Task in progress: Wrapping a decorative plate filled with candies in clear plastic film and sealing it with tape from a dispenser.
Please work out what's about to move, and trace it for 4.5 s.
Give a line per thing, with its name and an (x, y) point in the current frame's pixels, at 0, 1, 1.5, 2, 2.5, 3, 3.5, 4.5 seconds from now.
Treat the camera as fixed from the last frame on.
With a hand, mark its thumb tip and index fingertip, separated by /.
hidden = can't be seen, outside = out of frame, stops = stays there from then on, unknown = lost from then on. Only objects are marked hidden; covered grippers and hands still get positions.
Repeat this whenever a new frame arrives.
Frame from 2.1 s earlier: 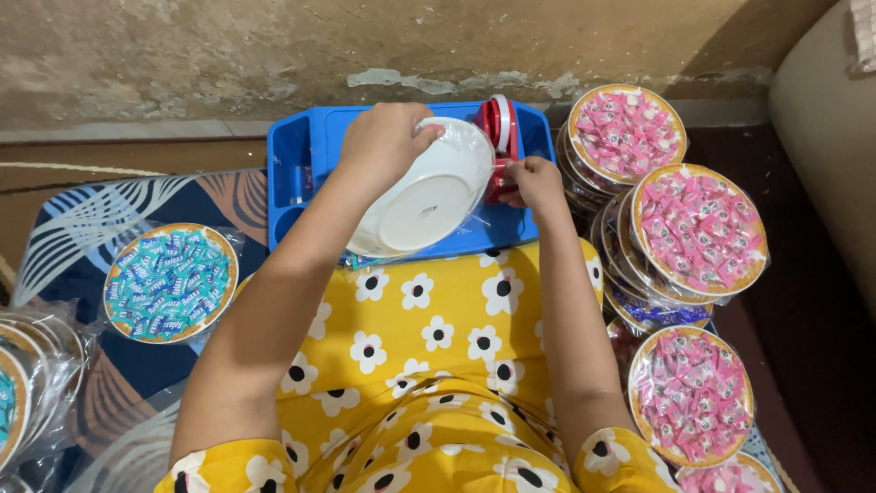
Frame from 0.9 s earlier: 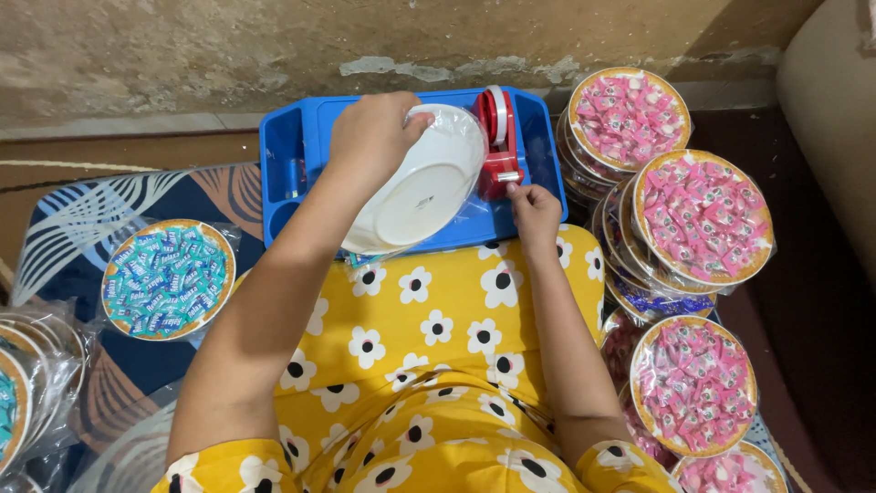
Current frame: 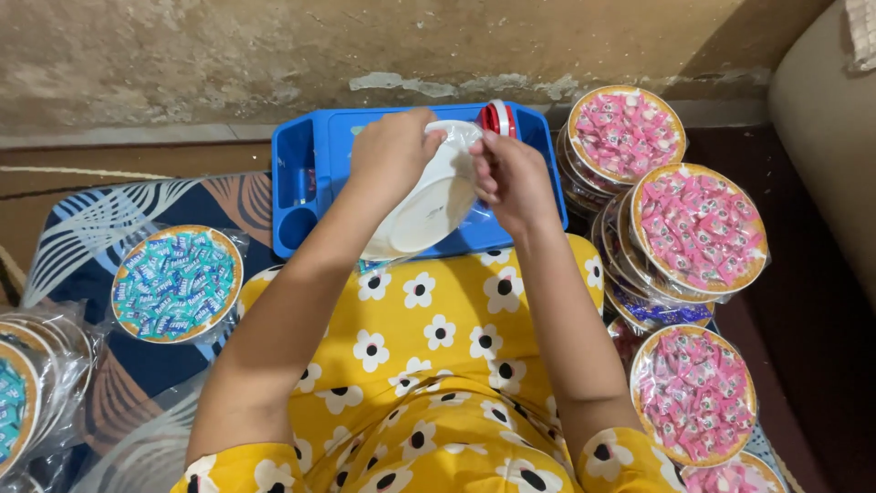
left hand: (437, 134)/(432, 132) (445, 137)/(441, 126) (438, 139)/(442, 132) (443, 135)/(444, 130) (440, 134)/(443, 129) (447, 136)/(451, 134) (451, 140)/(462, 131) (413, 153)/(419, 118)
right hand: (485, 135)/(470, 148) (458, 135)/(453, 150) (460, 143)/(486, 144) (456, 138)/(485, 143) (458, 144)/(481, 156) (461, 158)/(485, 167) (457, 192)/(477, 187) (434, 150)/(422, 113)

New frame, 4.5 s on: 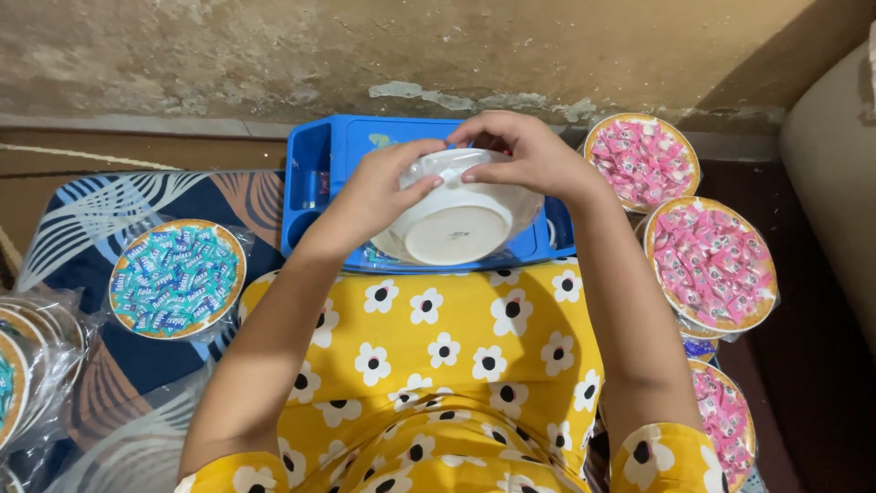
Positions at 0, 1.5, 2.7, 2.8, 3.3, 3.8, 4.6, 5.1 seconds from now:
white candy plate wrapped in clear plastic: (454, 207) (448, 202) (461, 210) (458, 211) (455, 212) (464, 212) (431, 199) (445, 202)
left hand: (437, 176)/(446, 141) (441, 169)/(442, 132) (430, 176)/(441, 179) (433, 176)/(442, 175) (439, 177)/(438, 169) (439, 173)/(439, 175) (386, 177)/(385, 183) (412, 174)/(409, 182)
right hand: (461, 176)/(451, 139) (443, 160)/(432, 141) (454, 175)/(452, 167) (454, 173)/(453, 165) (450, 181)/(450, 169) (474, 150)/(480, 123) (535, 180)/(534, 194) (537, 213)/(534, 226)

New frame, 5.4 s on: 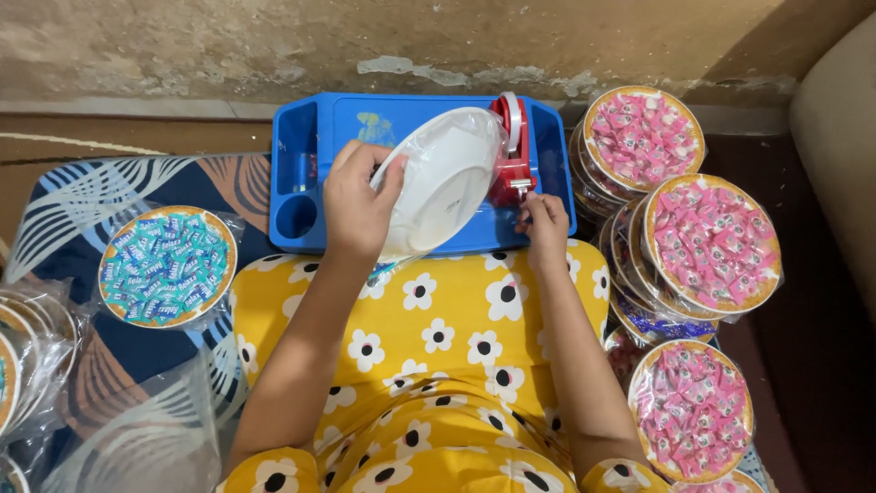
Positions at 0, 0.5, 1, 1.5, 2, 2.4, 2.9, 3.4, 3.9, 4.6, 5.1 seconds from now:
white candy plate wrapped in clear plastic: (435, 182) (442, 183) (445, 186) (453, 189) (444, 185) (443, 186) (446, 188) (451, 182) stops
left hand: (398, 153)/(398, 164) (416, 161)/(409, 171) (420, 164)/(414, 170) (434, 171)/(427, 173) (417, 170)/(395, 138) (421, 167)/(417, 150) (423, 167)/(421, 159) (425, 168)/(424, 162) (436, 173)/(432, 165) (419, 164)/(415, 157) (423, 169)/(420, 161)
right hand: (532, 192)/(527, 207) (524, 195)/(531, 206) (533, 199)/(548, 206) (495, 178)/(496, 191) (432, 156)/(437, 170) (434, 159)/(435, 171) (445, 173)/(462, 164) (450, 177)/(468, 169) (450, 178)/(475, 183) (476, 165)/(496, 168) (450, 180)/(476, 188)

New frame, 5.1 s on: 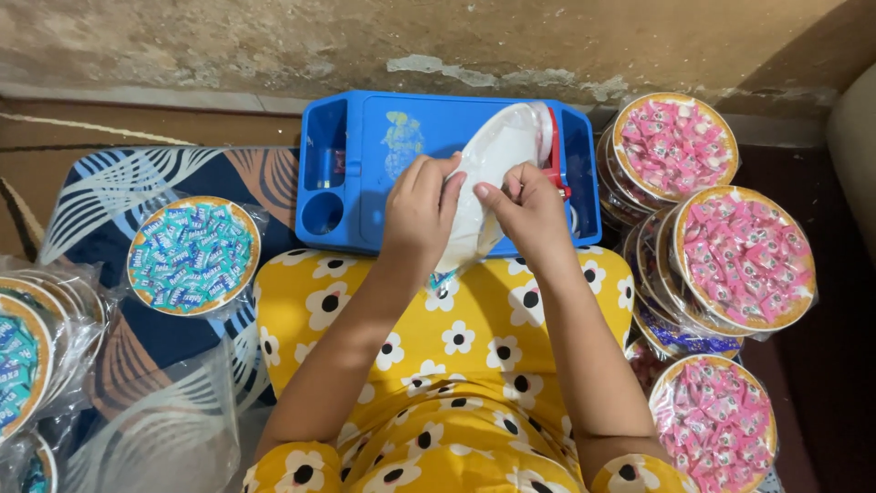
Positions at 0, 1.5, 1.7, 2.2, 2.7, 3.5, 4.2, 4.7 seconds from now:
white candy plate wrapped in clear plastic: (486, 185) (452, 196) (443, 192) (439, 191) (459, 192) stops
left hand: (462, 172)/(459, 164) (314, 158)/(355, 133) (388, 199)/(376, 132) (450, 96)/(474, 97) (449, 126)/(462, 124) (454, 141)/(467, 131) (440, 153)/(455, 129) (427, 149)/(455, 141)
right hand: (486, 183)/(512, 192) (541, 167)/(538, 164) (529, 172)/(523, 161) (484, 142)/(490, 90) (506, 137)/(498, 126) (500, 144)/(485, 132) (504, 151)/(482, 121) (509, 144)/(490, 140)

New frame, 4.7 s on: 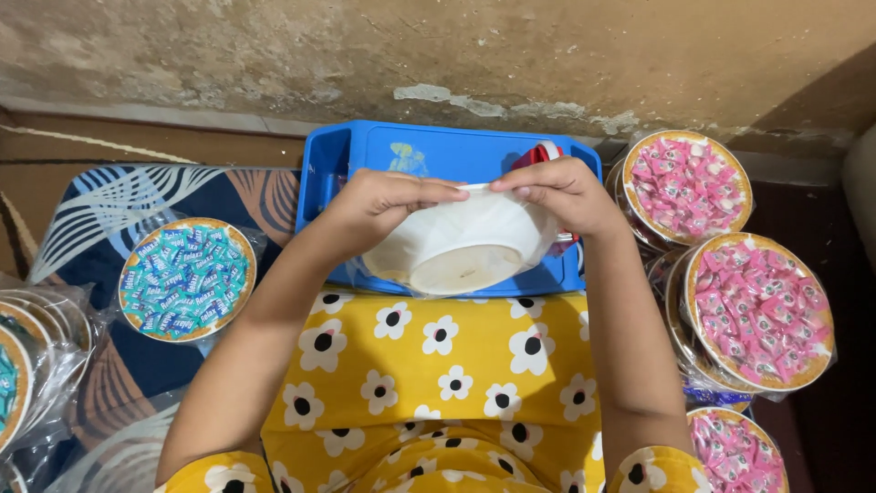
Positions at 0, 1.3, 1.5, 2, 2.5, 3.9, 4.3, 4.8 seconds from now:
white candy plate wrapped in clear plastic: (460, 238) (469, 242) (476, 245) (478, 243) (480, 241) stops
left hand: (429, 196)/(459, 189) (443, 219)/(473, 206) (450, 223)/(481, 209) (453, 220)/(483, 205) (454, 216)/(481, 199) (463, 216)/(488, 201) stops
right hand: (516, 190)/(496, 185) (559, 213)/(560, 218) (564, 215)/(561, 222) (565, 213)/(560, 222) (571, 241)/(572, 250) (566, 252)/(570, 263) (559, 260)/(560, 265) (575, 273)/(562, 262)

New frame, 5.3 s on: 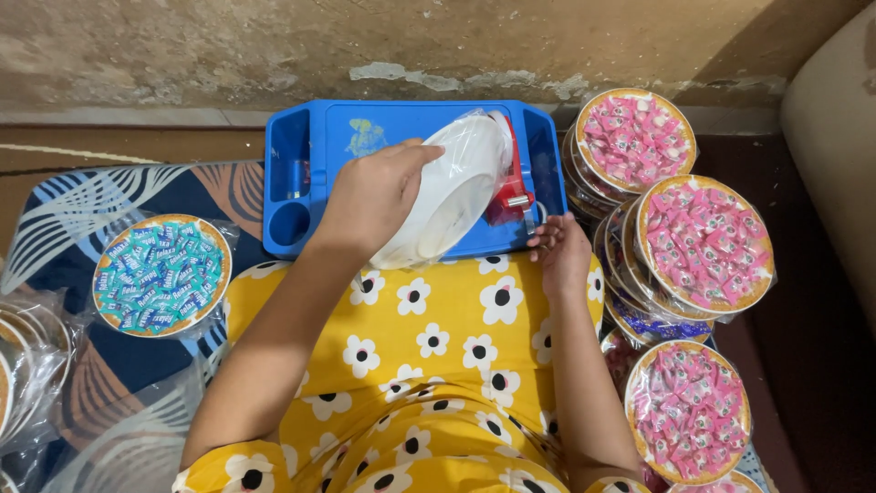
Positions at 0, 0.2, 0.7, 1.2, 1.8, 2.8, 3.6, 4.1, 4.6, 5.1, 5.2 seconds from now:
left hand: (419, 166)/(439, 151) (421, 168)/(442, 152) (421, 172)/(442, 155) (424, 181)/(444, 164) (429, 184)/(448, 170) (423, 181)/(453, 166) (427, 181)/(454, 174) (421, 174)/(448, 165) (423, 174)/(449, 168) (415, 165)/(445, 162) (414, 161)/(436, 128)
right hand: (568, 214)/(549, 221) (543, 204)/(527, 218) (527, 209)/(523, 215) (545, 202)/(544, 192) (486, 173)/(505, 152) (476, 187)/(491, 177) (467, 193)/(489, 193) (465, 182)/(479, 199) (463, 184)/(478, 203) (467, 125)/(462, 90) (459, 130)/(456, 119)

